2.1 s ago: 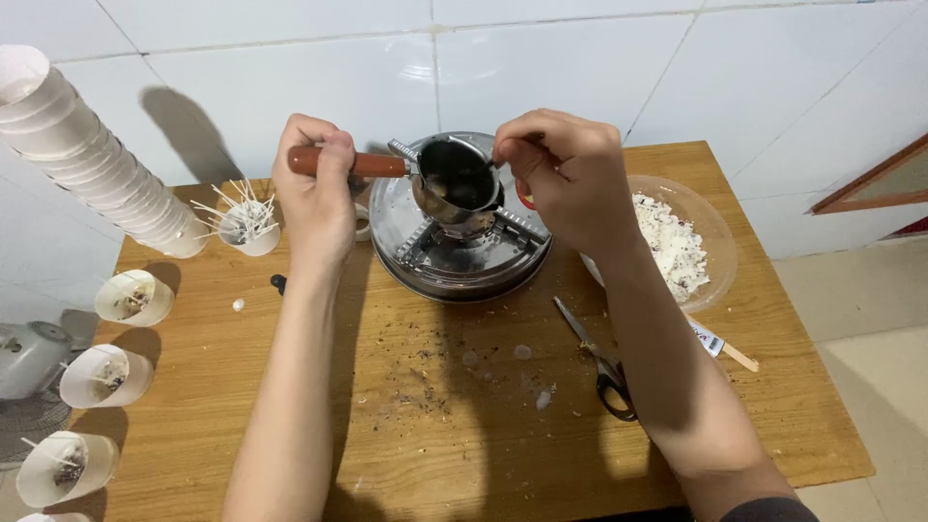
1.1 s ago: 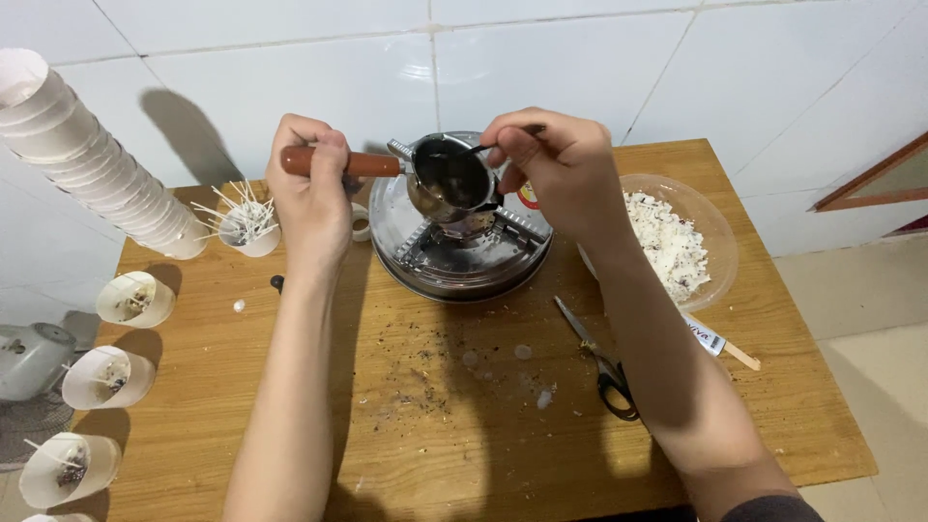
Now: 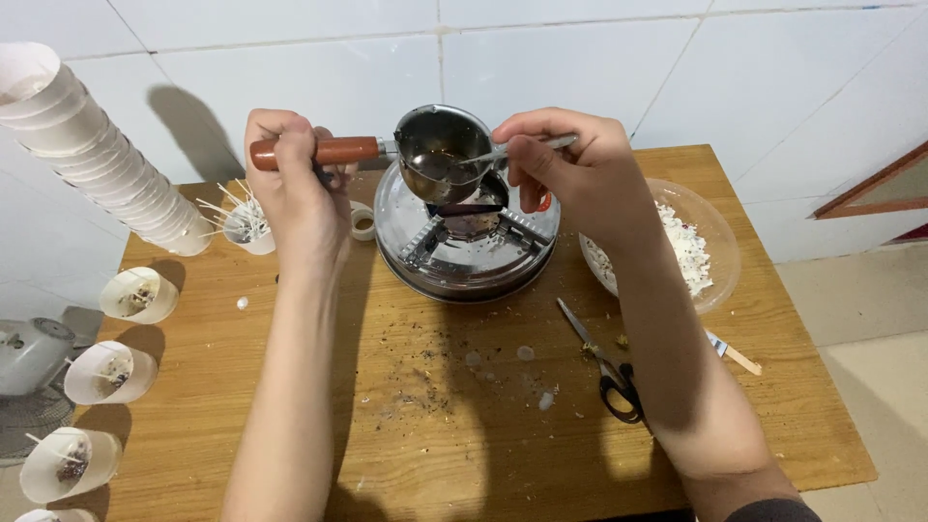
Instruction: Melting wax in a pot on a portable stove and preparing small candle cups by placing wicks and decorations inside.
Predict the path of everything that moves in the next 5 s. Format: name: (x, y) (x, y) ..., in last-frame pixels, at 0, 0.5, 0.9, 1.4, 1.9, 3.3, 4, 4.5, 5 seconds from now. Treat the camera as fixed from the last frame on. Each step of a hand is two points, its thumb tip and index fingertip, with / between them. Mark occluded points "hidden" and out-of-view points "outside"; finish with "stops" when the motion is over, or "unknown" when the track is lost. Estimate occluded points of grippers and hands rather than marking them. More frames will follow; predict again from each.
small steel pot with wooden handle: (439, 152) (422, 136) (405, 129) (404, 129) (405, 134) (460, 176) (465, 178) (465, 167) (469, 182)
metal spoon: (496, 155) (491, 134) (482, 118) (482, 118) (482, 118) (522, 151) (538, 123) (520, 158) (535, 152)
left hand: (303, 129)/(304, 140) (268, 123)/(268, 131) (234, 122)/(232, 143) (227, 121)/(228, 142) (230, 126)/(230, 144) (336, 141)/(331, 155) (334, 142)/(333, 155) (355, 159)/(350, 171) (357, 158)/(352, 167)
right hand: (512, 141)/(496, 145) (537, 137)/(572, 150) (543, 156)/(547, 71) (567, 130)/(644, 154) (526, 186)/(570, 38) (550, 125)/(536, 150) (587, 91)/(563, 113) (544, 123)/(538, 144) (566, 117)/(548, 149)

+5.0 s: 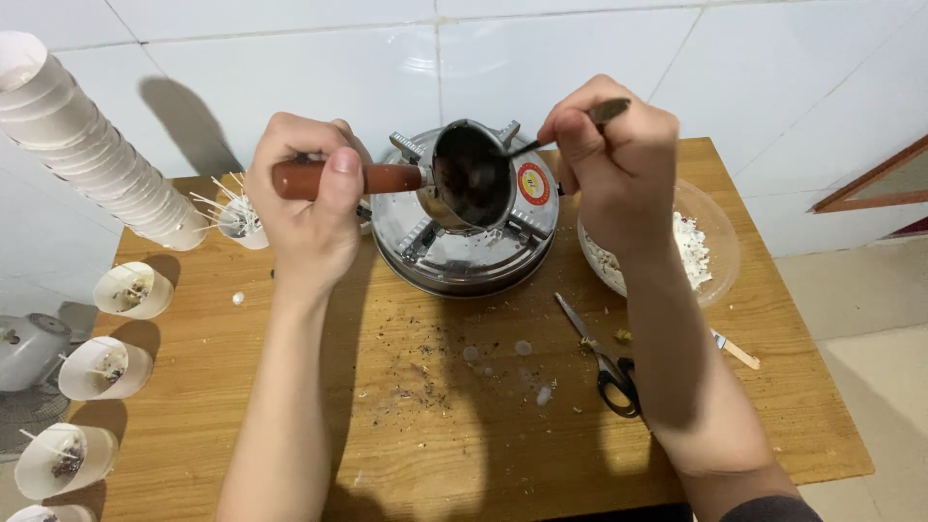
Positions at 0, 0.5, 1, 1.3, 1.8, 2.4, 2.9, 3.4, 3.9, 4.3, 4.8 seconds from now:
small steel pot with wooden handle: (465, 175) (462, 180) (456, 175) (459, 179) (458, 178) (462, 182) (460, 178) (458, 176) (477, 186) (458, 331) (351, 355)
metal spoon: (534, 145) (520, 137) (517, 159) (518, 138) (519, 162) (532, 130) (508, 154) (528, 154) (549, 131) (475, 269) (353, 399)
left hand: (351, 151)/(346, 161) (332, 144)/(328, 155) (336, 146)/(331, 160) (328, 141)/(326, 155) (341, 146)/(338, 159) (338, 146)/(333, 160) (338, 148)/(332, 161) (336, 152)/(332, 168) (326, 163)/(327, 174) (315, 392)/(325, 373) (253, 452)/(261, 440)
right hand: (565, 109)/(547, 142) (564, 94)/(549, 115) (535, 114)/(527, 142) (557, 105)/(545, 123) (539, 113)/(533, 144) (579, 102)/(550, 131) (537, 110)/(530, 137) (553, 107)/(538, 139) (581, 106)/(554, 135) (469, 259)/(475, 257) (428, 350)/(369, 360)

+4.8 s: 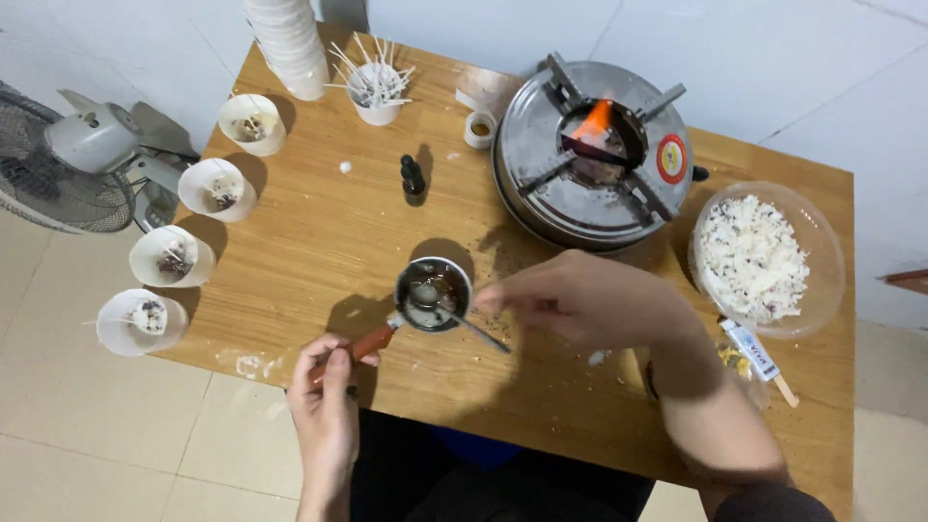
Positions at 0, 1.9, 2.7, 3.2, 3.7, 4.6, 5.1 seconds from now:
small translucent plastic cup: hidden outside (576, 333) (569, 353) stops
left hand: (340, 353)/(345, 344) outside (598, 488)/(578, 457) (646, 462)/(621, 344) outside/(729, 399) (590, 485)/(578, 418) (555, 395)/(531, 338)
right hand: (522, 313)/(471, 307) (672, 314)/(653, 264) (569, 372)/(575, 282) outside/(659, 406) outside (651, 398)/(652, 366) (657, 403)/(663, 383)

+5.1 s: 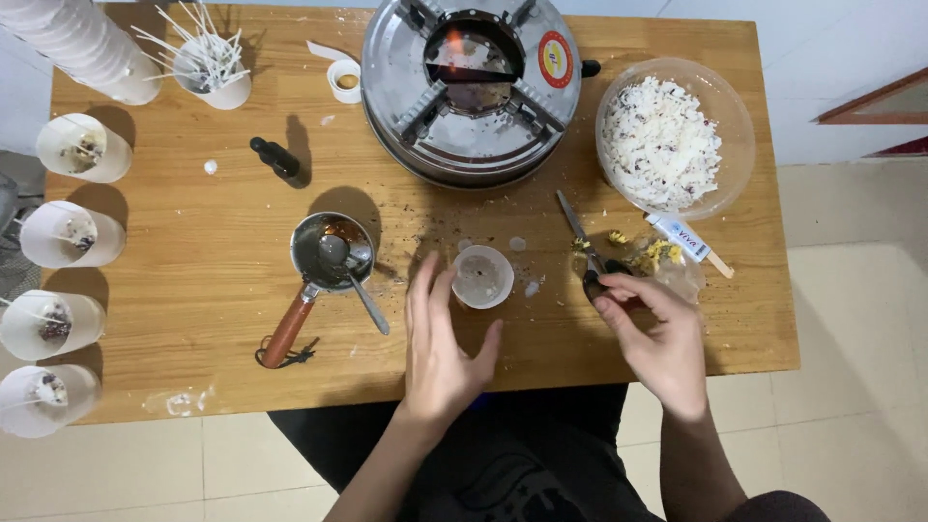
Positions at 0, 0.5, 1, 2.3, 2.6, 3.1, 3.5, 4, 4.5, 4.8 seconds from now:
black-handled scissors: (592, 260) (602, 273) (569, 302) (568, 286) (558, 285) (556, 280) (552, 296) (710, 214) (674, 214) (685, 231)
right hand: (598, 304)/(602, 283) (599, 311)/(610, 273) (587, 313)/(571, 310) (587, 297)/(572, 293) (580, 297)/(566, 296) (580, 293)/(563, 289) (571, 304)/(557, 307) (730, 228)/(718, 238) (698, 225)/(693, 235) (717, 240)/(724, 253)

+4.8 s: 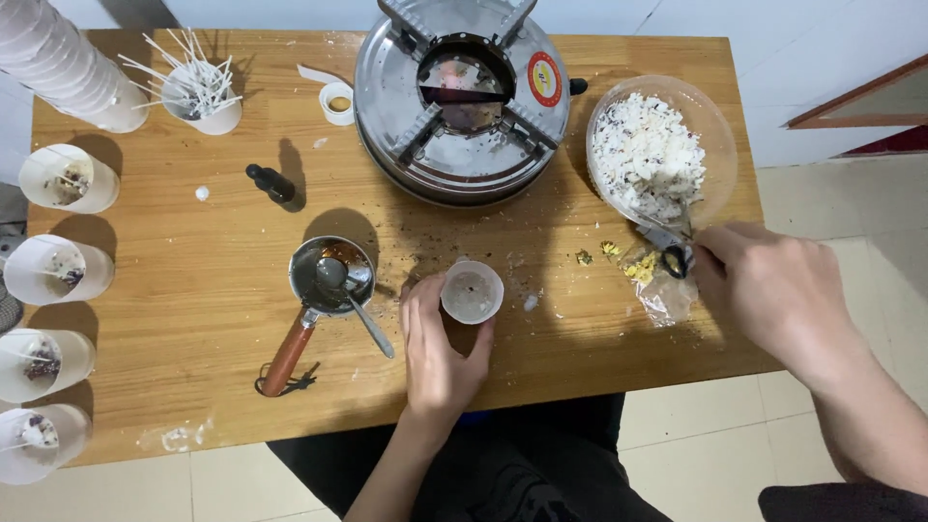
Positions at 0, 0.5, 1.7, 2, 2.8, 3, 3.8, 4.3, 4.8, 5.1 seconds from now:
black-handled scissors: (682, 242) (703, 262) (583, 327) (590, 324) (588, 324) (591, 327) (591, 340) (594, 339) (585, 331) (587, 333)
right hand: (708, 247)/(715, 259) (735, 273)/(730, 275) (596, 329)/(602, 344) (607, 326)/(611, 343) (606, 328)/(611, 344) (606, 330)/(614, 346) (606, 341)/(611, 358) stops

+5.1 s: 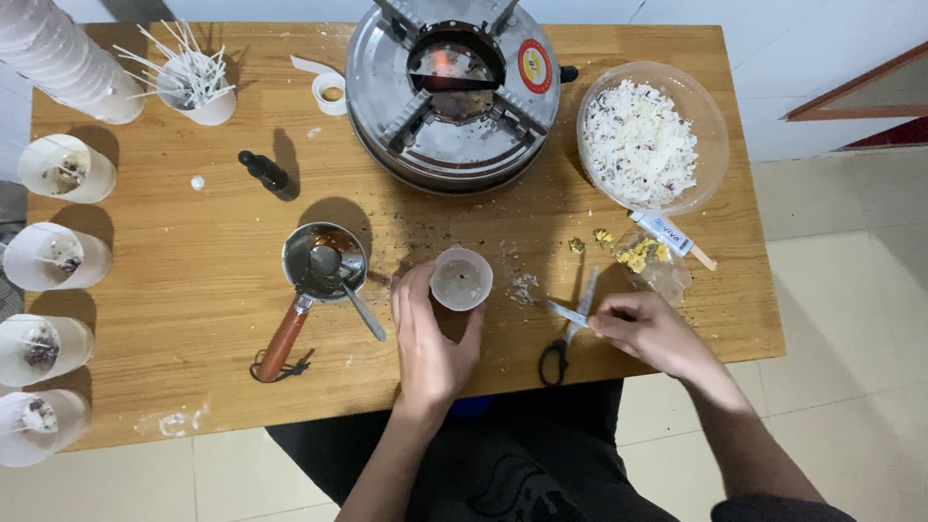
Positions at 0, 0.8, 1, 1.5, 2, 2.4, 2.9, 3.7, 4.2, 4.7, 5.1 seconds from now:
black-handled scissors: (579, 319) (579, 324) (579, 322) (582, 311) (583, 296) (599, 302) stops
left hand: (477, 305)/(433, 266) (477, 306)/(433, 265) (477, 305)/(432, 266) (476, 306)/(432, 265) (533, 371)/(531, 358) (507, 356)/(500, 342) (502, 353)/(496, 341) (502, 353)/(493, 339) (515, 354)/(505, 340) (584, 377)/(569, 340) (653, 350)/(636, 239)
right hand: (594, 323)/(599, 340) (596, 329)/(597, 343) (591, 327)/(595, 342) (595, 314)/(590, 323) (594, 311)/(600, 292) (517, 306)/(507, 271) (517, 298)/(506, 289) (657, 145)/(660, 142) (679, 175)/(660, 99) (671, 179)/(675, 93) (586, 372)/(584, 279)

